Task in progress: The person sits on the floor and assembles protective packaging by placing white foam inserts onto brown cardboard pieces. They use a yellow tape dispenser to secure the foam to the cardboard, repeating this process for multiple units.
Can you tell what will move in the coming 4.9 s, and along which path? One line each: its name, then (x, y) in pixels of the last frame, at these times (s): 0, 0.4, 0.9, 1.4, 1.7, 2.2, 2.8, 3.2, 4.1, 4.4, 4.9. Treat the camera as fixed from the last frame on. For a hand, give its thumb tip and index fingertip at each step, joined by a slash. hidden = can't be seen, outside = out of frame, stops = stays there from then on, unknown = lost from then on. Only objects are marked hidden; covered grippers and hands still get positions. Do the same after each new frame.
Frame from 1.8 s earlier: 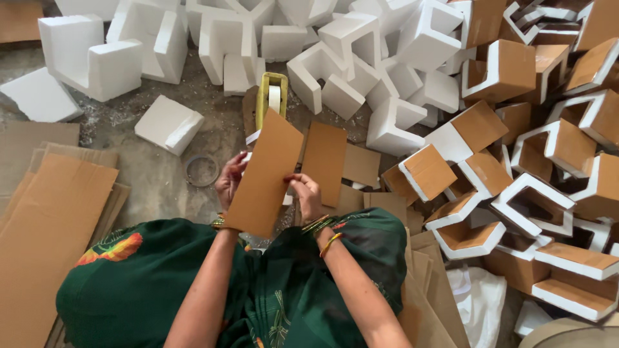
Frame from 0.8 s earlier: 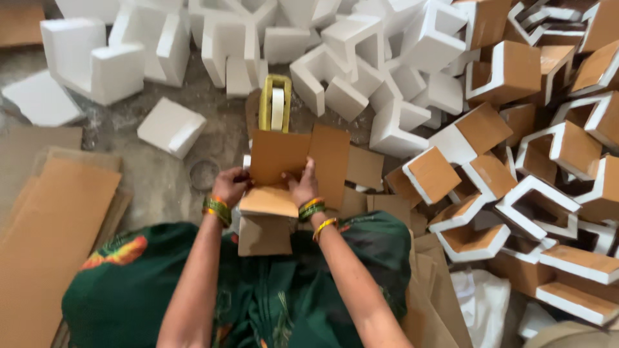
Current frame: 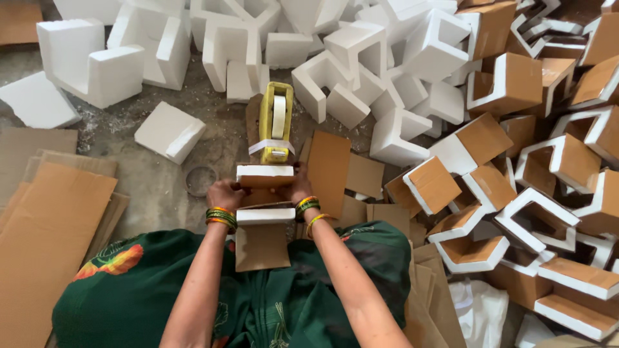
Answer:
white U-shaped foam insert: (265, 193) (269, 187) (278, 195) (267, 189) (268, 187) (275, 198) (278, 221) (283, 222) (265, 223) (266, 223) (306, 193)
short brown cardboard liner: (265, 191) (264, 193) (262, 189) (261, 191) (265, 187) (272, 203) (269, 206) (273, 208) (262, 206) (261, 207) (266, 205)
long brown cardboard strip: (262, 244) (262, 244) (262, 244) (262, 244) (262, 244) (261, 249) (266, 255) (269, 258) (258, 260) (258, 257) (262, 253)
left hand: (246, 190)/(241, 186) (249, 183)/(247, 166) (245, 180)/(244, 171) (249, 180)/(244, 167) (250, 177)/(250, 165) (255, 187)/(252, 175) (252, 191)/(254, 176) (261, 197)/(260, 181) (247, 190)/(237, 158) (258, 185)/(255, 173) (260, 179)/(258, 170)
right hand: (272, 188)/(296, 162) (271, 187)/(297, 163) (270, 202)/(286, 182) (268, 225)/(274, 217) (242, 222)/(254, 209) (283, 187)/(287, 170) (286, 184)/(287, 176) (274, 197)/(280, 186) (268, 197)/(276, 178) (269, 190)/(272, 176) (283, 180)/(277, 176)

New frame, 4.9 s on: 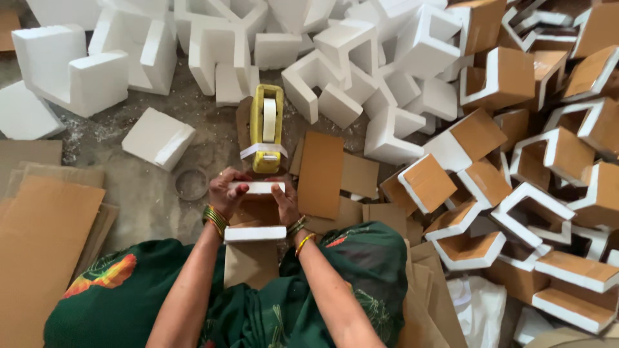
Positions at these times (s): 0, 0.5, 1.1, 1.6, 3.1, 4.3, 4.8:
white U-shaped foam insert: (256, 211) (252, 206) (252, 211) (252, 214) (268, 221) stops
short brown cardboard liner: (257, 210) (261, 206) (262, 211) (264, 210) (267, 222) (258, 219) (266, 217)
long brown cardboard strip: (251, 259) (249, 254) (247, 266) (249, 270) (258, 271) (252, 276) (255, 271)
left hand: (249, 184)/(247, 175) (258, 192)/(262, 176) (263, 197)/(262, 181) (266, 210)/(259, 181) (246, 204)/(246, 180) (247, 200)/(250, 181) (253, 204)/(252, 184)
right hand: (274, 183)/(268, 180) (291, 177)/(277, 176) (274, 178)/(275, 172) (271, 207)/(270, 202) (280, 209)/(281, 191) (259, 208)/(264, 207) (266, 173)/(270, 175)

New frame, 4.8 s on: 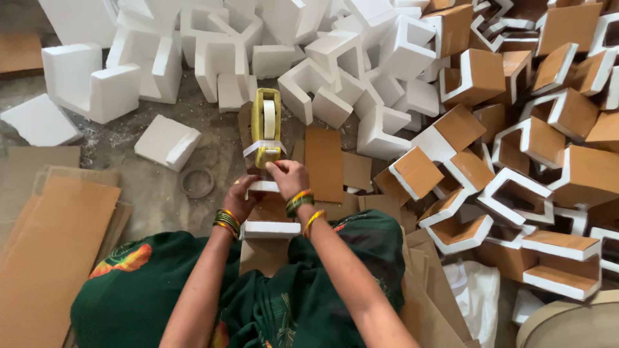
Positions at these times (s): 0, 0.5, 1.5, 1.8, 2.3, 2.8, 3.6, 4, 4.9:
long brown cardboard strip: (264, 252) (262, 250) (276, 242) (263, 249) (264, 242) stops
left hand: (259, 197)/(257, 178) (261, 197)/(261, 178) (259, 204)/(253, 191) (271, 199)/(272, 183) (263, 190)/(268, 173) (267, 191)/(263, 175) (258, 191)/(266, 176) (257, 192)/(266, 175) (271, 198)/(260, 179)
right hand: (270, 166)/(274, 169) (265, 175)/(273, 171) (298, 201)/(311, 187) (275, 199)/(274, 182) (277, 194)/(271, 186) (298, 157)/(291, 157) (294, 157)/(291, 153) (279, 171)/(279, 167) (276, 170)/(277, 167)

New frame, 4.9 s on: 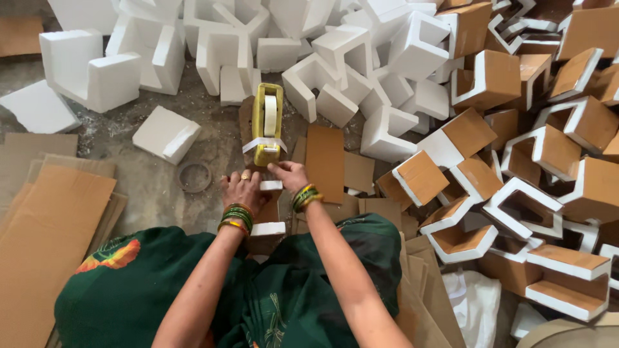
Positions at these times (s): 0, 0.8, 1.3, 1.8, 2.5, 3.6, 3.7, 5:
white U-shaped foam insert: (259, 207) (266, 212) (267, 217) (267, 214) (268, 212) (275, 216) (273, 217) (260, 198)
long brown cardboard strip: (263, 244) (263, 249) (260, 251) (262, 248) (261, 248) (269, 250) (274, 250) hidden
left hand: (268, 199)/(257, 180) (268, 199)/(265, 179) (253, 199)/(256, 182) (253, 200)/(256, 182) (256, 198)/(254, 178) (263, 209)/(259, 196) (259, 212)/(257, 201) (249, 216)/(229, 212)
right hand: (275, 170)/(276, 167) (277, 200)/(278, 180) (305, 201)/(294, 193) (268, 166)/(268, 167) (273, 200)/(273, 201) (289, 205)/(288, 185) (291, 199)/(285, 177) (263, 239)/(263, 237)

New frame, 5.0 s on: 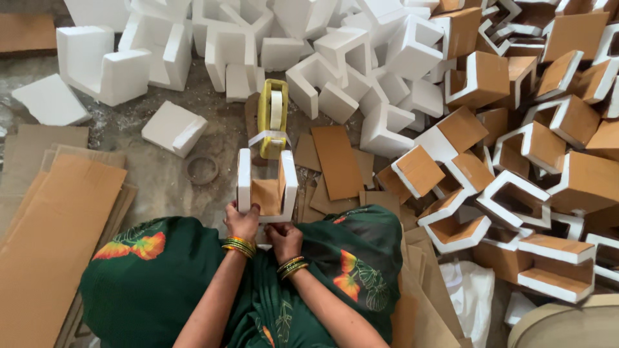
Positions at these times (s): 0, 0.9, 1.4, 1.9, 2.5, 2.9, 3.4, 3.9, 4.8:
white U-shaped foam insert: (267, 189) (271, 191) (279, 203) (270, 201) (297, 242) (306, 255) (292, 240) hidden hidden
short brown cardboard liner: (267, 194) (271, 197) (280, 207) (271, 206) (283, 224) (290, 234) (301, 250) hidden hidden
long brown cardboard strip: hidden hidden (249, 193) (241, 196) (295, 250) (306, 263) (269, 225) hidden hidden
left hand: (256, 205)/(237, 202) (262, 207)/(249, 200) (263, 221)/(239, 201) (256, 221)/(235, 206) (267, 252)/(293, 262) (285, 259)/(302, 281) (265, 248)/(253, 205) (256, 219)/(241, 196) (268, 213)/(267, 203)
right hand: (269, 227)/(269, 226) (302, 192)/(304, 187) (317, 177)/(306, 175) (269, 164)/(268, 166) (310, 228)/(300, 217) (309, 237)/(302, 211) (320, 217)/(315, 195) (365, 162)/(373, 151) (374, 145)/(387, 121)

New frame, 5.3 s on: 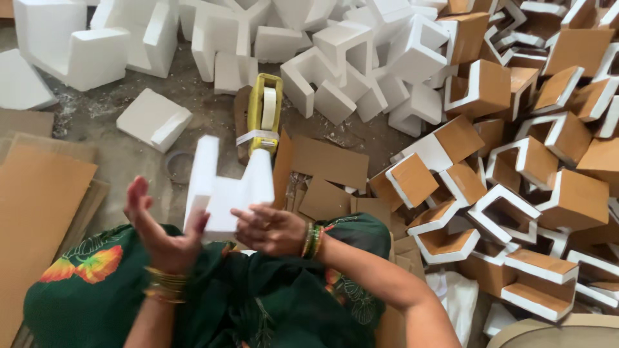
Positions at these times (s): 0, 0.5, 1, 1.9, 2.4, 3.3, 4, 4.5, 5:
short brown cardboard liner: (282, 169) (282, 169) (279, 178) (305, 175) (255, 194) (256, 193) (251, 196) stops
white U-shaped foam insert: (228, 191) (242, 180) (218, 197) (239, 194) (221, 180) (246, 208) (253, 196) stops
left hand: (207, 216)/(152, 181) (213, 193)/(203, 163) (188, 222)/(190, 204) (248, 236)/(255, 215) (228, 224)/(232, 213) (238, 199)/(234, 195) (237, 195)/(217, 186) (238, 194)/(219, 177) (238, 192)/(233, 174)
right hand: (247, 233)/(233, 231) (281, 203)/(271, 199) (278, 188)/(265, 176) (320, 182)/(327, 186) (275, 187)/(272, 181) (261, 200)/(264, 195) (267, 193)/(274, 192) (252, 235)/(257, 213) (261, 226)/(261, 221)

